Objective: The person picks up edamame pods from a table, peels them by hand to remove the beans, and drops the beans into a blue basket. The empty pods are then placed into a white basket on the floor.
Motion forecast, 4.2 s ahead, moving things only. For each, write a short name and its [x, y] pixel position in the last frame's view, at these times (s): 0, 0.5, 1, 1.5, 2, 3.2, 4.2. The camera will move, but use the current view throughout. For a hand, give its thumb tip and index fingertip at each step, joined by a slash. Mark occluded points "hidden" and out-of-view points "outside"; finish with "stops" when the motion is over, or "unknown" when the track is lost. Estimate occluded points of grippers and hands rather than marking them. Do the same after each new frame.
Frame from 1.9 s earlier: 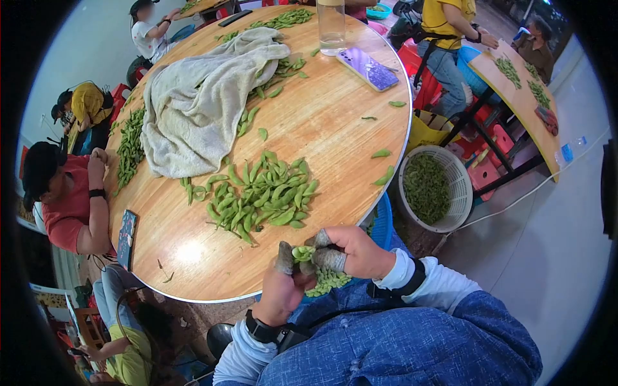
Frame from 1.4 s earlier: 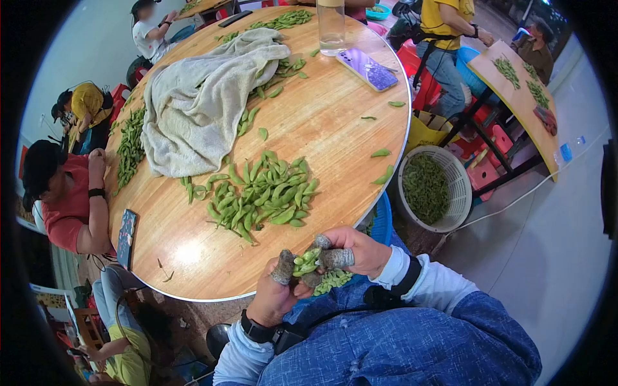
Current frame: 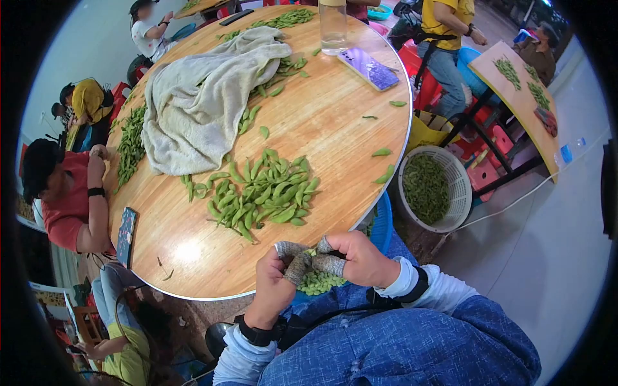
green edamame pod: [311, 252] [308, 251] [401, 191] hidden hidden hidden hidden
green edamame pod: [284, 215] [284, 215] [287, 217] [296, 228] [313, 244] [309, 263] [314, 252]
left hand: [307, 258]/[304, 248] [307, 259]/[303, 240] [284, 230]/[280, 219] [293, 235]/[289, 228] [292, 245]/[292, 240] [318, 273]/[322, 266] [302, 275]/[302, 257]
right hand: [320, 263]/[313, 263] [315, 252]/[308, 253] [405, 193]/[403, 178] [317, 250]/[304, 235] [326, 250]/[318, 235] [323, 258]/[316, 251] [323, 258]/[314, 255]

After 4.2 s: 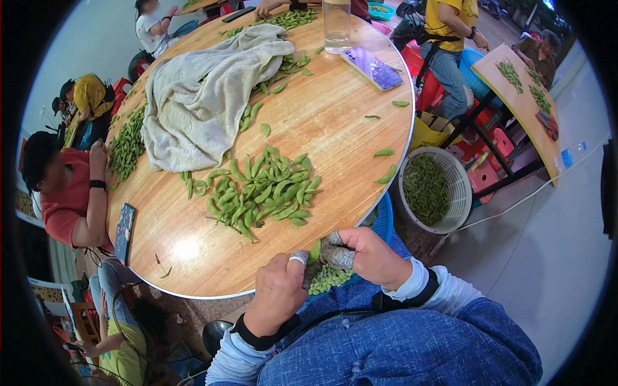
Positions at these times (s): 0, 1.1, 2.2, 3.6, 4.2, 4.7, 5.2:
green edamame pod: [315, 252] [315, 253] [377, 211] hidden hidden hidden hidden
green edamame pod: hidden hidden hidden hidden [313, 235] [318, 248] [319, 247]
green edamame pod: [298, 221] [298, 221] [298, 221] [303, 229] [301, 233] stops
left hand: [302, 275]/[302, 257] [312, 266]/[318, 268] [293, 248]/[298, 237] [297, 239]/[295, 227] [310, 238]/[310, 225] [310, 248]/[322, 253] [319, 260]/[324, 258]
right hand: [324, 258]/[315, 255] [324, 259]/[319, 259] [383, 217]/[385, 210] [344, 244]/[341, 238] [320, 254]/[307, 239] [344, 250]/[335, 242] [331, 249]/[318, 250]

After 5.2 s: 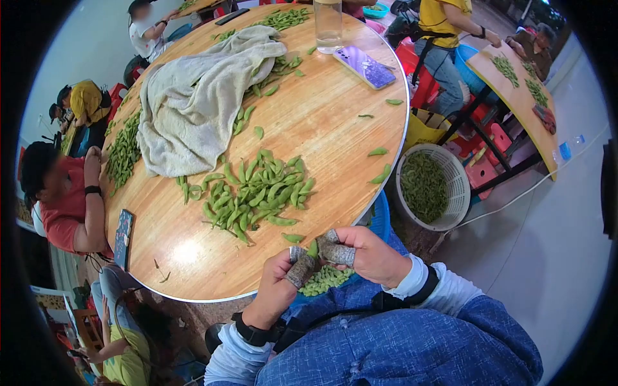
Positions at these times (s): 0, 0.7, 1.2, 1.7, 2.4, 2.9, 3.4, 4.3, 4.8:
green edamame pod: [313, 249] [316, 253] [316, 256] [320, 257] [317, 258] [311, 262] hidden hidden hidden
left hand: [313, 262]/[318, 260] [317, 267]/[320, 265] [318, 270]/[322, 267] [321, 270]/[327, 269] [320, 268]/[313, 264] [309, 269]/[311, 264] [304, 246]/[292, 233] [303, 276]/[304, 260] [284, 240]/[277, 231]
right hand: [324, 251]/[312, 253] [326, 258]/[312, 254] [326, 258]/[319, 261] [330, 260]/[325, 264] [326, 261]/[317, 258] [325, 270]/[322, 263] [390, 210]/[390, 198] [329, 261]/[324, 256] [325, 257]/[320, 251]

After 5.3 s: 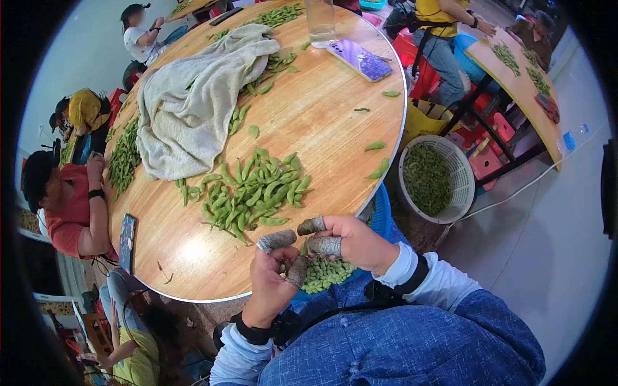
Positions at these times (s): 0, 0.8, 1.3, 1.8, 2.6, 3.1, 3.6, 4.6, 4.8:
green edamame pod: hidden hidden hidden hidden hidden hidden [279, 238] [300, 254] [303, 256]
left hand: [304, 261]/[287, 236] [311, 266]/[307, 257] [312, 268]/[310, 261] [316, 269]/[314, 263] [306, 269]/[308, 269] [290, 274]/[298, 261] [252, 241]/[245, 229] [296, 264]/[294, 256] [300, 265]/[298, 259]
right hand: [311, 248]/[299, 237] [322, 255]/[315, 254] [320, 259]/[310, 257] [323, 260]/[313, 259] [321, 267]/[316, 265] [383, 204]/[385, 197] [296, 235]/[291, 231] [311, 256]/[302, 256] [313, 259]/[306, 259]

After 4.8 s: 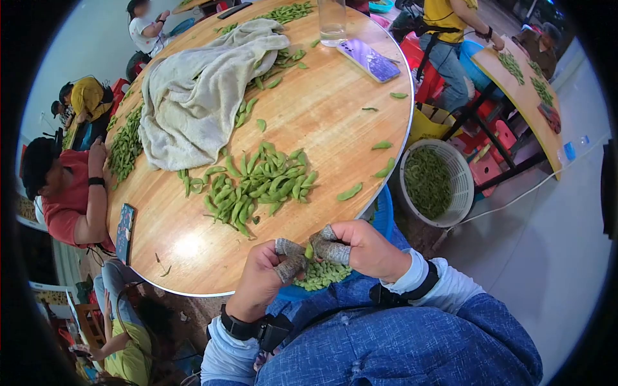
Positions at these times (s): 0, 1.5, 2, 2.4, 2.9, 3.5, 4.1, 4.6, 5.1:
green edamame pod: [309, 251] [311, 249] [303, 250] [318, 241] [321, 242] [317, 251] [310, 244] stops
left hand: [306, 260]/[304, 254] [302, 259]/[302, 249] [296, 256]/[303, 244] [276, 241]/[282, 231] [319, 260]/[316, 256] [313, 260]/[316, 259] [305, 259]/[301, 256] [308, 264]/[306, 258] [304, 259]/[302, 249]
right hand: [319, 254]/[312, 254] [318, 258]/[311, 256] [318, 259]/[317, 254] [329, 234]/[326, 241] [327, 244]/[316, 245] [320, 254]/[313, 254] [316, 255]/[311, 250] [317, 256]/[311, 257] [316, 252]/[309, 248]

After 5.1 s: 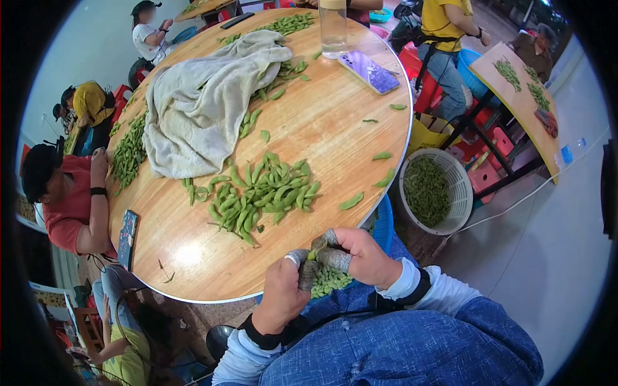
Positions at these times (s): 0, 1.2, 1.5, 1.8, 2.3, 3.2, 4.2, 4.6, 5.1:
green edamame pod: hidden [278, 218] [289, 229] [310, 249] [313, 254] [312, 259] hidden hidden hidden
left hand: [308, 266]/[306, 256] [277, 229]/[270, 226] [283, 236]/[281, 233] [304, 253]/[307, 255] [309, 266]/[312, 264] [314, 266]/[311, 262] [297, 252]/[299, 233] [289, 207]/[292, 191] [308, 249]/[293, 220]
right hand: [320, 258]/[313, 255] [403, 211]/[403, 197] [337, 244]/[329, 232] [315, 254]/[305, 246] [325, 258]/[318, 259] [322, 261]/[315, 258] [407, 201]/[407, 192] [353, 237]/[347, 227] [326, 251]/[314, 242]

